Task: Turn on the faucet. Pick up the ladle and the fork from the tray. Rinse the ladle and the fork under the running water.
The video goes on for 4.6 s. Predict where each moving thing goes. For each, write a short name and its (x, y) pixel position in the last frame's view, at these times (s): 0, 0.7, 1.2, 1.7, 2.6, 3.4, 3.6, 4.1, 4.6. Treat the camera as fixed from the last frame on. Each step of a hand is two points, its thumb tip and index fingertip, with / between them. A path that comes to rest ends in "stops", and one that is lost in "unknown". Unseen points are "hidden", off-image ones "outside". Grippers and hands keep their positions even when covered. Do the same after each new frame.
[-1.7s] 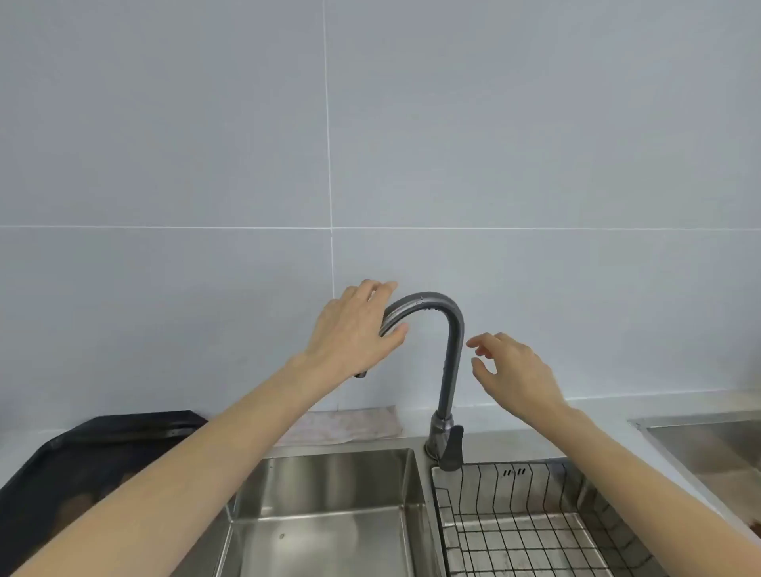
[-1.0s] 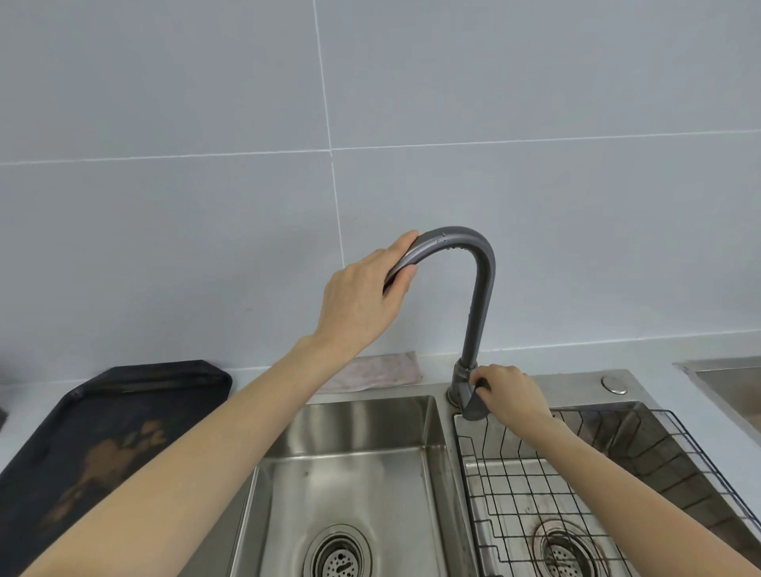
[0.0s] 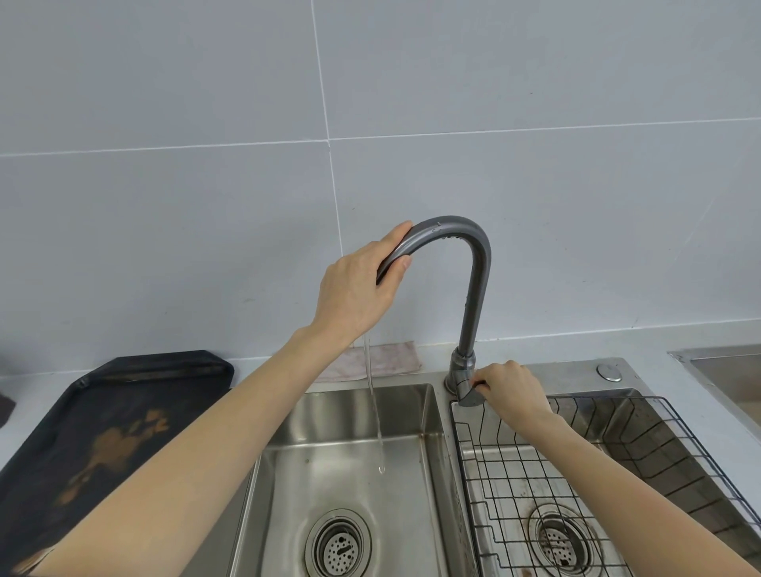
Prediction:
twisted metal bar spoon with fork end: hidden hidden outside outside (44, 520) (43, 548) (86, 555) (256, 538) (302, 479)
left hand: (404, 250)/(409, 212) (376, 317)/(348, 250) (272, 416)/(244, 347) (122, 487)/(112, 429) (94, 526)/(102, 517) (159, 504)/(172, 497) (204, 502)/(217, 494) (318, 491)/(321, 483) (343, 459)/(344, 459)
right hand: (486, 378)/(473, 383) (439, 409)/(437, 355) (358, 456)/(361, 390) (212, 495)/(209, 447) (118, 519)/(122, 525) (165, 484)/(166, 486) (214, 472)/(207, 478) (336, 436)/(334, 424) (358, 384)/(357, 379)

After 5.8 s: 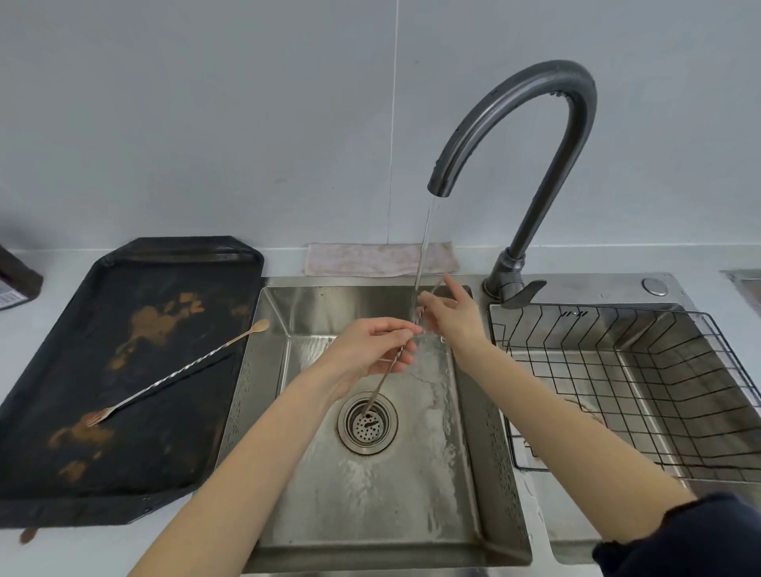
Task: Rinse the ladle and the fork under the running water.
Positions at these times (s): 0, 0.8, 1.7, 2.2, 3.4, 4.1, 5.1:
twisted metal bar spoon with fork end: (402, 347) (422, 317) (426, 308) (421, 291) (409, 256) (366, 250) (380, 395)
left hand: (413, 332)/(426, 332) (434, 289)/(440, 296) (440, 256)/(450, 267) (426, 248)/(435, 243) (407, 206)/(421, 208) (306, 242)/(317, 242) (336, 378)/(339, 377)
right hand: (423, 297)/(437, 272) (421, 358)/(423, 364) (425, 341)/(422, 347) (418, 323)/(419, 327) (414, 298)/(407, 311) (419, 247)/(417, 249) (427, 399)/(421, 400)

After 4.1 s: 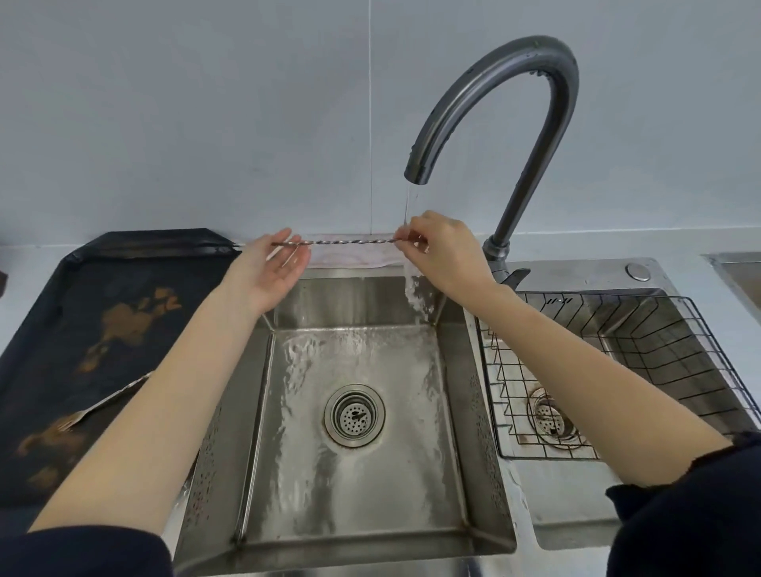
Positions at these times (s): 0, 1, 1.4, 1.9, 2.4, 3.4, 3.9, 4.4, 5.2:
twisted metal bar spoon with fork end: (346, 242) (368, 393) (367, 433) (364, 427) (363, 419) stops
twisted metal bar spoon with fork end: (140, 381) (140, 381) (140, 381) (140, 381) (140, 381) (167, 371) (202, 353) (340, 344) (369, 334)
left hand: (282, 234)/(294, 234) (320, 372)/(323, 371) (319, 411)/(326, 406) (320, 403)/(324, 404) (283, 374)/(291, 361) (150, 366)/(155, 363) (195, 351)/(202, 343) (333, 347)/(337, 340) (365, 340)/(374, 338)
right hand: (400, 238)/(398, 239) (413, 391)/(407, 391) (410, 417)/(405, 418) (407, 413)/(404, 413) (345, 393)/(340, 372) (200, 354)/(187, 343) (224, 329)/(223, 324) (356, 314)/(364, 303) (391, 257)/(381, 254)

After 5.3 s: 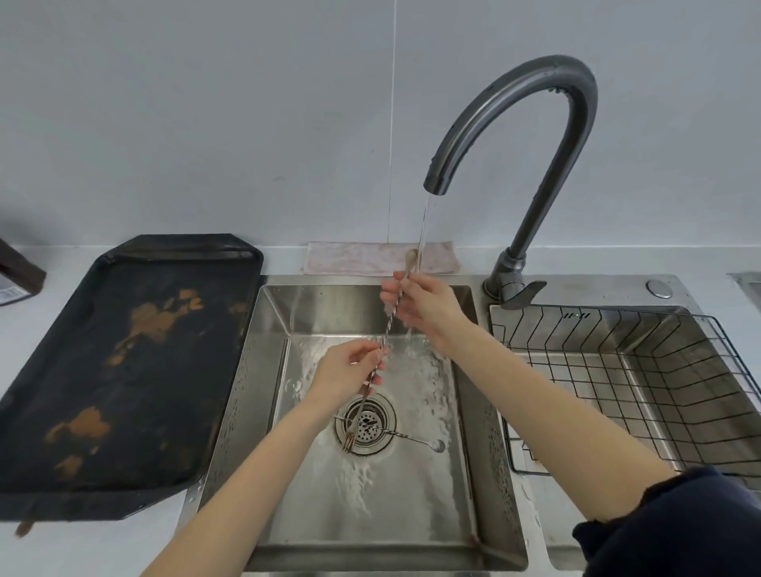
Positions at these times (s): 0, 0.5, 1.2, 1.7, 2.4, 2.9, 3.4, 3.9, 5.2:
twisted metal bar spoon with fork end: (383, 345) (386, 363) (382, 334) (411, 310) (424, 319) (426, 311) (423, 312) (413, 282) (365, 339)
left hand: (380, 353)/(390, 352) (376, 372)/(389, 371) (379, 334)/(399, 322) (414, 292)/(424, 300) (429, 247)/(433, 246) (425, 234)/(442, 233) (424, 230)/(437, 231) (420, 207)/(430, 208) (293, 327)/(295, 322)
right hand: (404, 279)/(393, 275) (411, 275)/(406, 264) (424, 258)/(412, 253) (414, 390)/(399, 394) (422, 398)/(417, 404) (407, 390)/(427, 396) (417, 386)/(423, 394) (401, 342)/(405, 364) (432, 349)/(426, 347)

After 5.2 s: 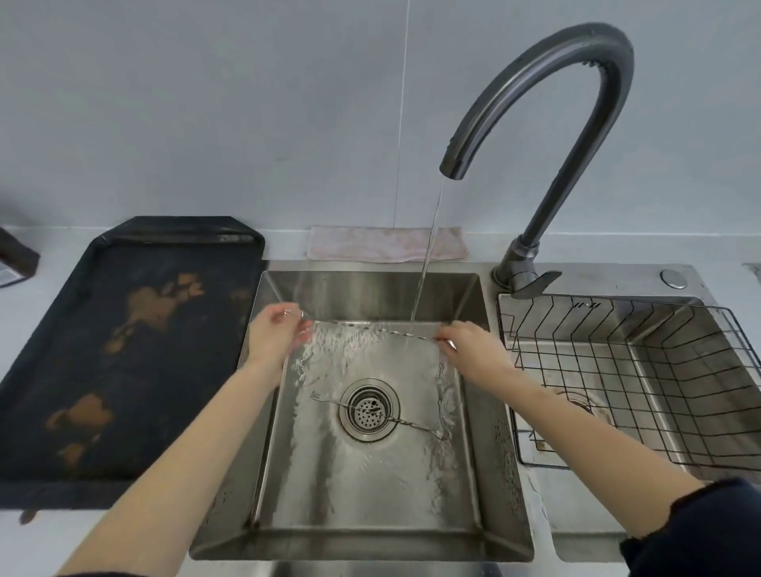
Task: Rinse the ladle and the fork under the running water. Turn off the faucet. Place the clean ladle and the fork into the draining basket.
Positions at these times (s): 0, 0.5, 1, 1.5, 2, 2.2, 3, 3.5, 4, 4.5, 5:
twisted metal bar spoon with fork end: (371, 328) (374, 406) (374, 416) stops
left hand: (297, 315)/(299, 310) (314, 410)/(319, 412) (315, 416)/(315, 413) (330, 383)/(328, 369) (408, 176)/(410, 150) (491, 108)/(488, 67) (540, 70)/(503, 70) (536, 73)/(503, 70) (529, 81)/(513, 62) (443, 238)/(423, 185) (370, 356)/(372, 343)
right hand: (439, 339)/(433, 336) (440, 391)/(432, 392) (435, 393)/(431, 393) (442, 380)/(432, 375) (515, 301)/(509, 291) (556, 278)/(554, 260) (557, 266)/(551, 267) (558, 247)/(551, 248) (560, 250)/(550, 249) (454, 311)/(448, 279) (420, 380)/(412, 365)

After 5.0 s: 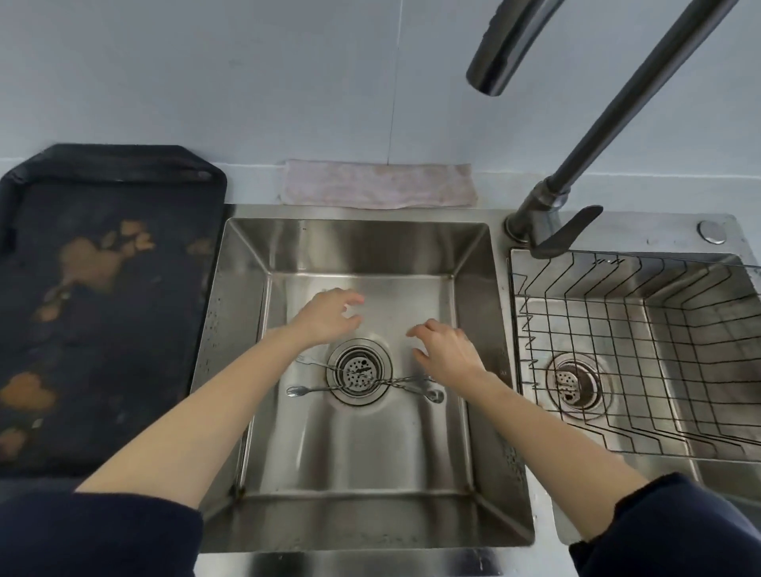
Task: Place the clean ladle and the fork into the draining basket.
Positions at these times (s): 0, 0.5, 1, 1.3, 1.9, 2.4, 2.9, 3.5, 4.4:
twisted metal bar spoon with fork end: (363, 385) (369, 381) (371, 380) (369, 367) (414, 352) (575, 362) (681, 344) (630, 343) (634, 352)
left hand: (360, 321)/(362, 305) (342, 377)/(342, 370) (340, 372)/(342, 371) (336, 361)/(338, 357) (373, 347)/(371, 341) (527, 352)/(524, 339) (631, 339)/(626, 328) (590, 334)/(588, 331) (612, 332)/(606, 321)
right hand: (416, 347)/(407, 328) (409, 372)/(402, 366) (412, 372)/(405, 367) (414, 359)/(405, 353) (475, 341)/(464, 328) (644, 353)/(626, 337) (739, 340)/(720, 329) (673, 341)/(661, 337) (692, 351)/(675, 335)

